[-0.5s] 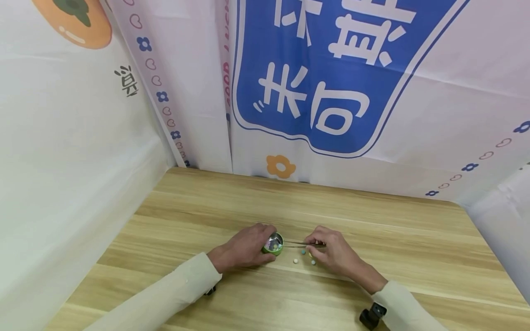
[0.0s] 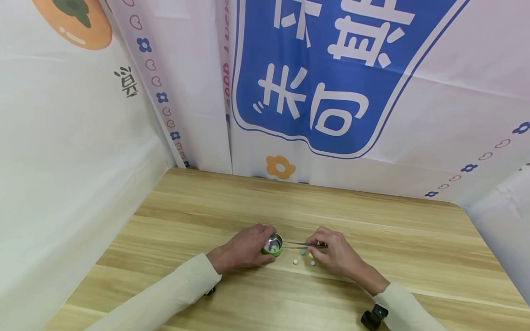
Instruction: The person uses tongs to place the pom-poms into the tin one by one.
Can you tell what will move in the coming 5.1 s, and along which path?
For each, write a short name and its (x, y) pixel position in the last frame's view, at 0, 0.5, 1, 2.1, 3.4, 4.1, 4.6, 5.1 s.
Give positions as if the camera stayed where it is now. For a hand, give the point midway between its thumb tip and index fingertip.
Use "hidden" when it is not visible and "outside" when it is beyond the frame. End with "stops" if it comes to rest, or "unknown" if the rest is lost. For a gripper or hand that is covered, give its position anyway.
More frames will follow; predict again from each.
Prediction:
metal tweezers: (306, 246) (312, 246) (317, 247) (322, 249) (321, 249) (321, 249) (319, 248) (313, 247)
small teal pom-pom: (303, 252) (303, 252) (303, 252) (303, 252) (302, 252) (301, 252) (299, 252) (293, 249)
right hand: (300, 247) (305, 247) (312, 248) (318, 251) (317, 251) (317, 251) (314, 250) (308, 248)

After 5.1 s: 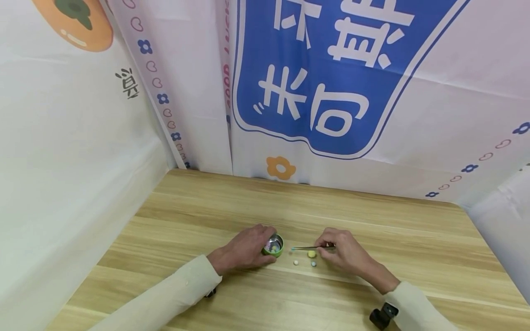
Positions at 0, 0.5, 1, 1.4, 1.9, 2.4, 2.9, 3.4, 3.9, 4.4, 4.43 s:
metal tweezers: (314, 247) (308, 245) (304, 245) (300, 245) (300, 247) (303, 247) (310, 248) (319, 249) (325, 250) stops
small teal pom-pom: (293, 249) (288, 244) (283, 245) (280, 246) (279, 247) hidden hidden hidden hidden hidden hidden
right hand: (309, 249) (303, 246) (298, 246) (294, 246) (293, 247) (297, 248) (303, 250) (313, 252) (319, 252) stops

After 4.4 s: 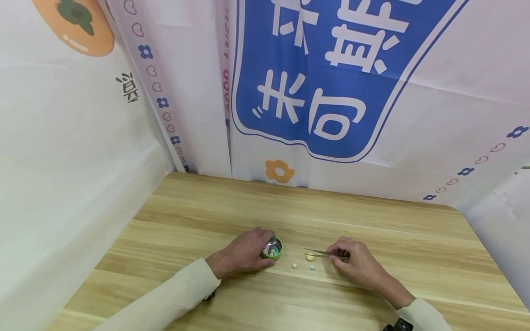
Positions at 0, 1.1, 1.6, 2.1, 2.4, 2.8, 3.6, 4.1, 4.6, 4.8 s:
metal tweezers: (326, 254) (331, 257) (331, 258) (331, 258) (330, 257) (328, 255) (320, 250) (313, 249) (305, 249) (304, 249)
large yellow pom-pom: (310, 257) (310, 257) (310, 257) (310, 257) (308, 256) (307, 254) (298, 248) (291, 247) (284, 248) (282, 247)
right hand: (321, 255) (324, 259) (324, 259) (324, 260) (323, 259) (321, 256) (312, 252) (306, 251) (299, 251) (297, 250)

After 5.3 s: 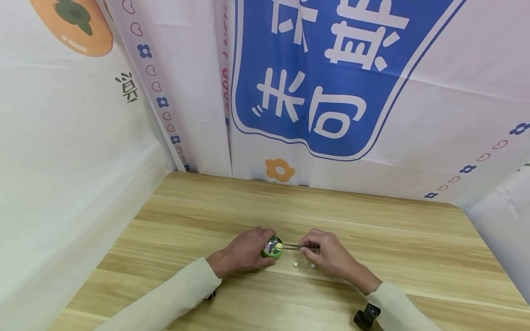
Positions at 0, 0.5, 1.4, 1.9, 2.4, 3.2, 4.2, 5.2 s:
metal tweezers: (301, 247) (299, 250) (304, 252) (307, 253) (311, 256) (318, 261) (318, 264) (314, 256)
small cream pom-pom: (296, 265) (296, 265) (296, 265) (296, 265) (296, 265) (296, 265) (295, 264) (291, 255)
right hand: (292, 249) (292, 251) (296, 254) (300, 256) (306, 260) (311, 264) (312, 266) (309, 258)

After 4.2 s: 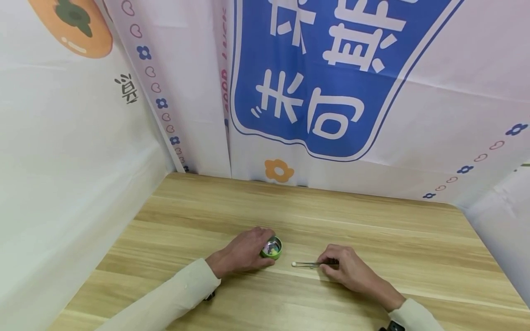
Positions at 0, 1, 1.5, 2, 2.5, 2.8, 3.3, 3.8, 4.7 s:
metal tweezers: (316, 264) (313, 257) (308, 251) (304, 249) (300, 248) (300, 248) (299, 248) (305, 249) (321, 256)
small cream pom-pom: (294, 264) (290, 256) (285, 249) (281, 247) (277, 247) (276, 247) (275, 250) hidden hidden
right hand: (311, 266) (308, 258) (303, 253) (298, 251) (294, 250) (293, 249) (293, 250) (300, 250) (314, 258)

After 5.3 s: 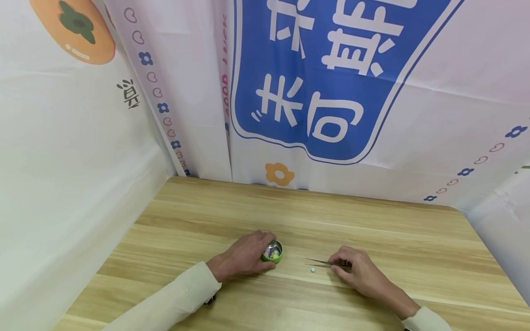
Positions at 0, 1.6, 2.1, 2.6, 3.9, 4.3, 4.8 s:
metal tweezers: (329, 264) (334, 269) (330, 266) (324, 266) (309, 262) stops
small pale blue pom-pom: (313, 269) (312, 267) (306, 265) (286, 259) stops
right hand: (322, 266) (326, 272) (324, 268) (318, 267) (303, 263) stops

